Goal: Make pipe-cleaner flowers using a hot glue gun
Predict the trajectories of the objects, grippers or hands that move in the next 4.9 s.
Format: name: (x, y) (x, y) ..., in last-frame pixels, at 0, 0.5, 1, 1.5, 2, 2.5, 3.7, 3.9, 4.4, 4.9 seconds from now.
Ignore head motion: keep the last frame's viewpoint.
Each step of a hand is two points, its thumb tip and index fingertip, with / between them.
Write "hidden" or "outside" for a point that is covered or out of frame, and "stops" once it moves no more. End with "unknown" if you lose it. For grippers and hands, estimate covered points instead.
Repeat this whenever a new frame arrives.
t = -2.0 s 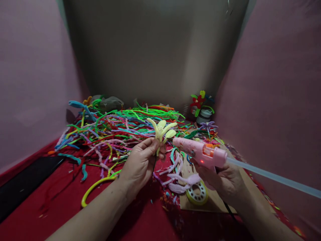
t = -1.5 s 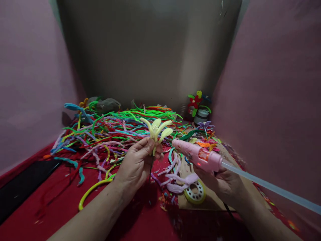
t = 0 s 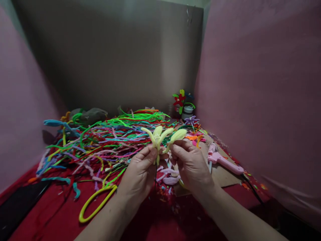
yellow pipe-cleaner flower: (157, 138) (160, 139) (160, 138) (161, 140) (162, 143) (148, 134) (137, 130) (154, 138) (161, 141) (165, 142)
yellow pipe-cleaner petal: hidden hidden hidden hidden hidden hidden (183, 136) (174, 144) (171, 150) (181, 150)
left hand: (159, 147)/(163, 147) (159, 150)/(162, 145) (161, 152)/(159, 152) (164, 155)/(160, 151) (166, 160)/(168, 154) (158, 152)/(155, 149) (142, 139)/(143, 138) (160, 149)/(159, 144) (167, 154)/(167, 152) (169, 156)/(168, 155)
right hand: (170, 146)/(169, 148) (161, 152)/(160, 155) (161, 151)/(162, 152) (161, 152)/(160, 149) (163, 156)/(163, 157) (167, 151)/(161, 143) (195, 136)/(189, 132) (182, 144)/(180, 140) (174, 150)/(174, 147) (195, 152)/(191, 143)

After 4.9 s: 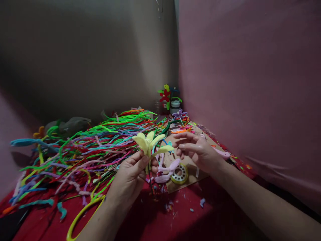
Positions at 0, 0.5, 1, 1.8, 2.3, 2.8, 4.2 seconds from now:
yellow pipe-cleaner flower: (148, 143) (131, 138) (121, 136) (119, 136) (124, 137) (127, 137) (128, 138)
pink hot glue gun: (219, 152) (205, 145) (203, 130) (164, 140) (162, 145) hidden hidden
yellow pipe-cleaner petal: (165, 149) (151, 138) (139, 135) (135, 136) (138, 137) stops
left hand: (153, 157)/(153, 155) (139, 150)/(138, 148) (130, 146)/(127, 145) (127, 147)/(123, 148) (131, 148)/(128, 150) (133, 149)/(129, 151) (134, 148)/(134, 152)
right hand: (180, 148)/(177, 139) (213, 152)/(206, 140) (201, 141)/(196, 134) (166, 154)/(164, 155) (164, 160)/(164, 161) unknown

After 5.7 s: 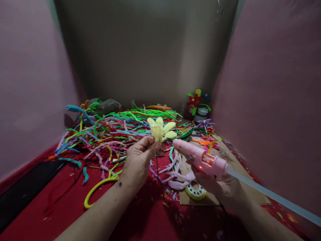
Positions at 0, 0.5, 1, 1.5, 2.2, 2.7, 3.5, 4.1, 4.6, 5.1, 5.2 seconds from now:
yellow pipe-cleaner flower: (160, 131) (159, 129) (161, 131) (169, 137) (172, 140) (175, 141) (177, 150) (187, 147) (191, 161) (169, 120) (175, 133)
pink hot glue gun: hidden (231, 164) (238, 170) stops
yellow pipe-cleaner petal: (170, 135) (172, 134) (179, 138) (189, 143) (189, 144) (188, 141) (190, 151) (197, 156) (202, 171) hidden hidden
left hand: (163, 144)/(159, 146) (166, 143)/(157, 140) (168, 146)/(162, 145) (174, 152)/(173, 149) (176, 157)/(173, 156) (177, 158)/(176, 158) (180, 172)/(182, 165) (183, 163)/(184, 165) (186, 173)/(181, 179) (172, 138)/(169, 149) (174, 146)/(172, 156)

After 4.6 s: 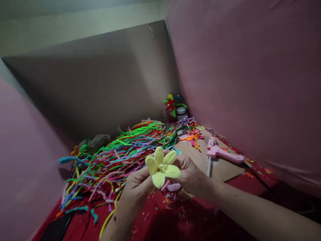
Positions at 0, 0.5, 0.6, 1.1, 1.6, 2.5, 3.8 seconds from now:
yellow pipe-cleaner flower: (162, 167) (133, 145) (146, 150) (147, 153) (146, 153) (145, 153) (131, 151)
yellow tape roll: (190, 184) (190, 184) (190, 184) (190, 184) (190, 184) (179, 166) hidden
bunch of pink pipe-cleaner petals: (173, 187) (173, 187) (173, 187) (166, 168) (165, 164) (164, 158) (164, 158)
left hand: (161, 178)/(162, 184) (140, 157)/(143, 166) (148, 160)/(150, 168) (148, 163)/(150, 173) (146, 163)/(150, 172) (148, 163)/(152, 167) (138, 160)/(141, 162)
right hand: (159, 180)/(159, 177) (185, 171)/(180, 169) (187, 177)/(180, 171) (174, 175)/(165, 173) (167, 154)/(165, 155) (179, 175)/(168, 151) (164, 162)/(167, 171)

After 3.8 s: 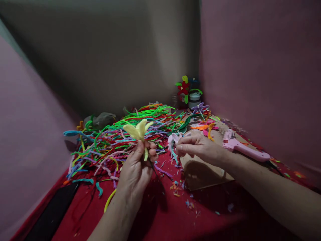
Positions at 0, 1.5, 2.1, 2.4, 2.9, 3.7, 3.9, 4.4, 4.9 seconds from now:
yellow pipe-cleaner flower: (139, 131) (167, 138) (175, 141) (177, 138) (177, 139) (173, 141) (173, 142) (173, 138) (173, 141)
yellow tape roll: hidden hidden hidden (183, 160) hidden hidden hidden (188, 158) (192, 162)
left hand: (146, 142)/(150, 145) (167, 149)/(166, 164) (170, 151)/(171, 167) (176, 155)/(173, 151) (173, 159)/(170, 148) (170, 153)/(169, 155) (170, 154)/(169, 160) (174, 154)/(174, 156) (173, 155)/(174, 163)
right hand: (177, 148)/(180, 158) (166, 151)/(163, 151) (170, 155)/(168, 150) (172, 150)/(170, 148) (173, 151)/(171, 143) (172, 152)/(167, 147) (176, 153)/(170, 153) (174, 149)/(170, 147) (176, 154)/(169, 149)

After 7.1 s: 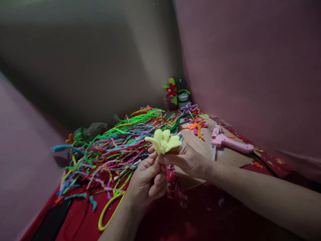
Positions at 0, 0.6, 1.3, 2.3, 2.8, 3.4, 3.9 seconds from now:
yellow pipe-cleaner flower: (164, 143) (163, 146) (163, 147) (163, 161) (162, 167) (175, 135) (167, 134)
left hand: (160, 160)/(164, 170) (156, 152)/(156, 149) (160, 162)/(160, 144) (159, 141)/(155, 141) (168, 140)/(165, 149) (172, 154)/(164, 140) (162, 151)/(166, 146)
right hand: (161, 159)/(152, 161) (159, 162)/(155, 156) (160, 164)/(154, 161) (164, 164)/(165, 173) (167, 168)/(174, 180) (170, 139)/(171, 148) (162, 148)/(161, 148)

